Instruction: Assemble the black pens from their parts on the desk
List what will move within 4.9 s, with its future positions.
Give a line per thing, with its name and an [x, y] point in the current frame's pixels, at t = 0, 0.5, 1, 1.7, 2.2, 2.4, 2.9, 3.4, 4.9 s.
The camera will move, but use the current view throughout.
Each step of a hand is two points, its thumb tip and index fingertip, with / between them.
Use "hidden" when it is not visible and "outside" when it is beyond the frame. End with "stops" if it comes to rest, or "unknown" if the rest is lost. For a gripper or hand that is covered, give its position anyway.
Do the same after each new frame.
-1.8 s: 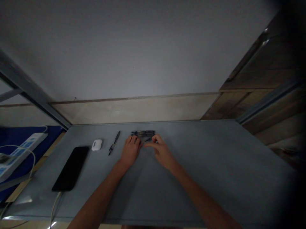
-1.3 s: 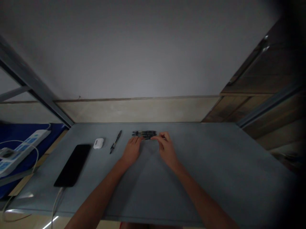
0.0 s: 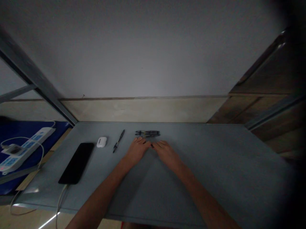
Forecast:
black pen front barrel with grip: [147, 144] [147, 144] [147, 144] [148, 145] [146, 147] [144, 147] [139, 144] [135, 139] [139, 144]
black pen rear barrel with clicker: [153, 146] [158, 145] [158, 146] [160, 145] [161, 145] [163, 143] [166, 137] [171, 137] [165, 134]
thin pen ink refill: hidden hidden hidden hidden hidden [152, 143] [148, 138] [144, 131] [152, 141]
left hand: [149, 147]/[149, 146] [149, 145]/[147, 145] [149, 146]/[148, 145] [150, 148]/[150, 146] [150, 147]/[148, 147] [148, 145]/[146, 146] [144, 140]/[143, 144] [139, 135]/[138, 142] [144, 141]/[146, 145]
right hand: [153, 147]/[152, 149] [153, 145]/[152, 144] [153, 145]/[152, 143] [155, 146]/[153, 145] [156, 146]/[154, 144] [157, 144]/[156, 142] [165, 135]/[163, 136] [171, 137]/[169, 136] [157, 140]/[157, 145]

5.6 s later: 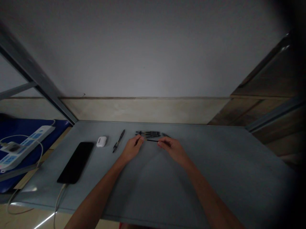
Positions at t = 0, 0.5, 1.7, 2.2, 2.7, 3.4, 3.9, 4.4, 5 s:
black pen front barrel with grip: [137, 141] [136, 141] [137, 142] [137, 142] [137, 142] [138, 143] [143, 149] stops
left hand: [143, 138]/[142, 144] [143, 137]/[141, 145] [143, 138]/[141, 146] [144, 138]/[141, 145] [144, 139]/[141, 146] [145, 140]/[142, 146] [148, 145]/[147, 149] [149, 146]/[148, 146] [148, 144]/[147, 145]
right hand: [158, 142]/[158, 144] [159, 140]/[159, 147] [159, 141]/[159, 144] [160, 139]/[160, 146] [160, 139]/[160, 146] [160, 138]/[160, 144] [158, 141]/[158, 146] [167, 138]/[168, 134] [166, 134]/[164, 136]

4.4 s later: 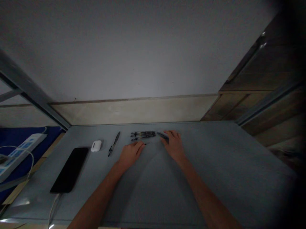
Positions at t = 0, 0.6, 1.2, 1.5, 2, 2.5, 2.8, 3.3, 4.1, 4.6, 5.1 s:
black pen front barrel with grip: [139, 149] [138, 148] [140, 148] [144, 149] [144, 149] [144, 148] [143, 147] [144, 149] [144, 149] [140, 139] [159, 147]
black pen rear barrel with clicker: [164, 136] [157, 137] [154, 143] [155, 147] [154, 147] [153, 148] [153, 146] [154, 149] [155, 148] [152, 142] [171, 136]
left hand: [144, 146]/[143, 146] [143, 145]/[142, 145] [145, 147]/[143, 145] [148, 150]/[146, 147] [147, 149]/[146, 150] [146, 148]/[144, 149] [145, 147]/[144, 147] [148, 150]/[144, 148] [148, 149]/[146, 149] [138, 138]/[140, 137] [140, 156]/[143, 147]
right hand: [162, 136]/[162, 133] [159, 133]/[158, 135] [150, 144]/[148, 142] [149, 143]/[153, 154] [147, 146]/[151, 153] [147, 149]/[150, 154] [148, 147]/[145, 146] [147, 145]/[154, 154] [148, 145]/[152, 152] [149, 141]/[146, 141] [174, 129]/[171, 133]

